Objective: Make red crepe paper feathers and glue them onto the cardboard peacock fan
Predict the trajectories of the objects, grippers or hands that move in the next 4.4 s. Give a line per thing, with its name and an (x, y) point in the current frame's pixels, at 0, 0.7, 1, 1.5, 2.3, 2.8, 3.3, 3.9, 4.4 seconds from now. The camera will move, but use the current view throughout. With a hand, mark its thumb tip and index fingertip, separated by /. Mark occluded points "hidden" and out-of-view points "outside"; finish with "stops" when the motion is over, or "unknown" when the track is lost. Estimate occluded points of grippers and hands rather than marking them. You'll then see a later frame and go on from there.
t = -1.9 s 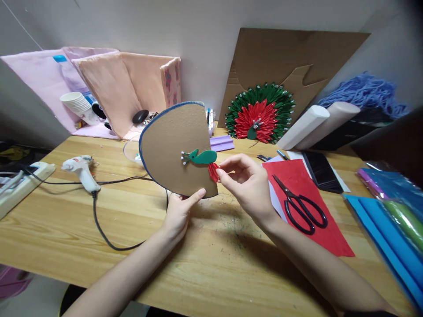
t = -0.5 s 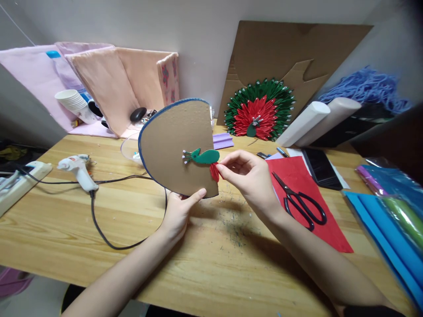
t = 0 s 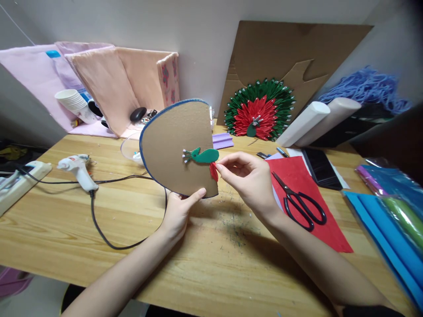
cardboard peacock fan: (179, 149) (178, 149) (178, 149) (178, 149) (181, 149) (180, 146) (208, 169) (216, 169) (216, 169)
small red crepe paper feather: (215, 170) (215, 170) (216, 171) (217, 171) (219, 172) (213, 167) (199, 198) (196, 182) (195, 181)
left hand: (205, 190)/(199, 174) (204, 189)/(199, 173) (204, 189)/(199, 175) (205, 190)/(199, 173) (203, 190)/(199, 174) (195, 184)/(192, 169) (184, 178)/(188, 172) (194, 178)/(197, 186) (199, 183)/(200, 185)
right hand: (217, 166)/(219, 166) (215, 168)/(219, 166) (216, 168)/(220, 167) (216, 167)/(221, 168) (216, 166)/(223, 164) (221, 159)/(224, 160) (237, 161)/(229, 165) (237, 184)/(232, 174) (237, 184)/(233, 175)

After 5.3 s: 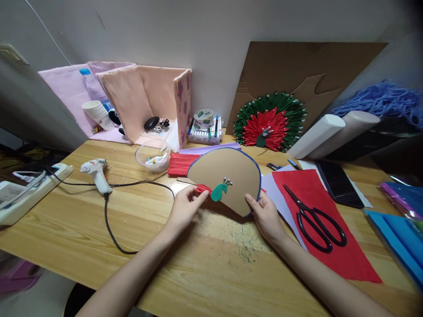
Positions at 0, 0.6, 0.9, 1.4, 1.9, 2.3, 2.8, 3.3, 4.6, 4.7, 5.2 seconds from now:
cardboard peacock fan: (226, 177) (224, 179) (223, 180) (225, 179) (221, 180) (230, 194) (207, 171) (224, 201) (220, 192) stops
small red crepe paper feather: (204, 190) (203, 191) (202, 192) (205, 194) (203, 199) (209, 209) (191, 192) (206, 213) hidden hidden (209, 213)
small square of red crepe paper: hidden hidden hidden hidden (263, 187) (260, 184) (257, 181) (265, 176) (241, 207) (241, 205) (292, 206)
left hand: (209, 191)/(208, 195) (209, 193)/(209, 196) (210, 193)/(209, 195) (193, 177)/(193, 180) (196, 181)/(194, 184) (208, 188)/(204, 184) (185, 178)/(182, 174) (205, 191)/(201, 177) (243, 218)/(238, 206) (243, 212)/(237, 204) (286, 207)/(275, 189)
right hand: (247, 195)/(243, 186) (246, 196)/(242, 186) (246, 196)/(242, 187) (250, 191)/(245, 180) (279, 184)/(276, 185) (321, 211)/(314, 204) (264, 189)/(264, 184) (269, 183)/(263, 180) (245, 206)/(249, 206) (247, 203)/(251, 204) (296, 206)/(290, 194)

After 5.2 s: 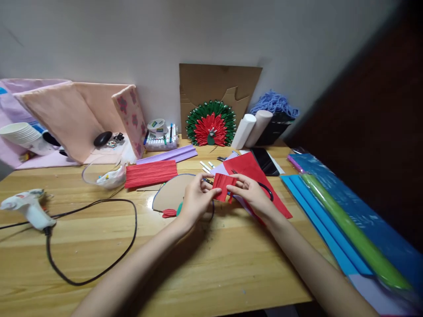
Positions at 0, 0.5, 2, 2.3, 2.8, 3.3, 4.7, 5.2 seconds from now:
small square of red crepe paper: (223, 187) (233, 185) (230, 191) (229, 192) (227, 194) (227, 191) (223, 195) (220, 168)
black scissors: (263, 190) (263, 190) (263, 190) (263, 190) (263, 190) (263, 190) (263, 190) (249, 184)
left hand: (221, 189)/(214, 178) (226, 189)/(226, 189) (225, 192)/(219, 197) (223, 193)/(217, 194) (225, 190)/(220, 195) (230, 197)/(223, 194) (226, 192)/(221, 198) (222, 166)/(215, 176)
right hand: (227, 186)/(226, 179) (231, 185)/(234, 187) (229, 187)/(229, 187) (229, 188)/(230, 188) (227, 190)/(228, 190) (229, 189)/(226, 186) (224, 196)/(223, 194) (246, 187)/(248, 187)

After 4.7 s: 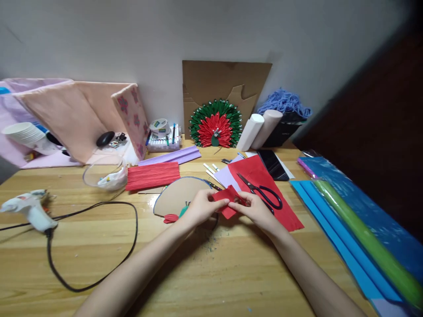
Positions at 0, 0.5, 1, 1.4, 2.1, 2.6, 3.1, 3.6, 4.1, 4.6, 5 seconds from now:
small square of red crepe paper: (227, 202) (224, 174) (208, 160) (208, 159) (222, 171) (222, 172) (224, 172) (223, 171) (223, 172) (219, 172) (218, 174)
black scissors: (260, 192) (255, 193) (254, 189) (245, 199) (234, 210) (235, 209) (237, 209) (237, 210) (237, 209) (236, 210) (233, 211)
left hand: (230, 199)/(225, 205) (227, 172)/(219, 181) (211, 158)/(202, 167) (208, 158)/(200, 168) (225, 168)/(217, 177) (226, 170)/(218, 178) (228, 170)/(220, 178) (229, 170)/(220, 177) (229, 171)/(219, 180) (225, 171)/(213, 179) (225, 174)/(213, 182)
right hand: (228, 203)/(227, 200) (252, 193)/(254, 193) (259, 197)/(261, 196) (252, 190)/(234, 202) (244, 202)/(220, 213) (246, 200)/(221, 211) (251, 204)/(227, 214) (250, 205)/(222, 212) (249, 208)/(225, 214) (241, 213)/(228, 216) (243, 214)/(224, 219)

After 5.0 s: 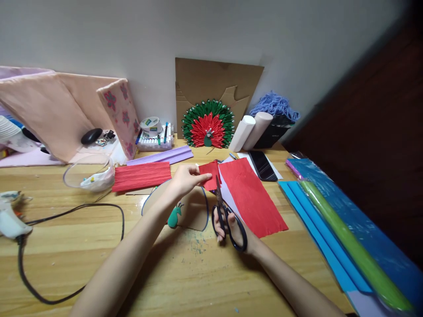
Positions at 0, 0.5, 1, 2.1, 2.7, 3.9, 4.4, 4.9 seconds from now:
left hand: (216, 175)/(204, 183) (215, 177)/(203, 185) (213, 178)/(201, 184) (212, 176)/(200, 180) (214, 176)/(203, 183) (207, 180)/(202, 184) (210, 182)/(203, 186) (207, 180)/(202, 183)

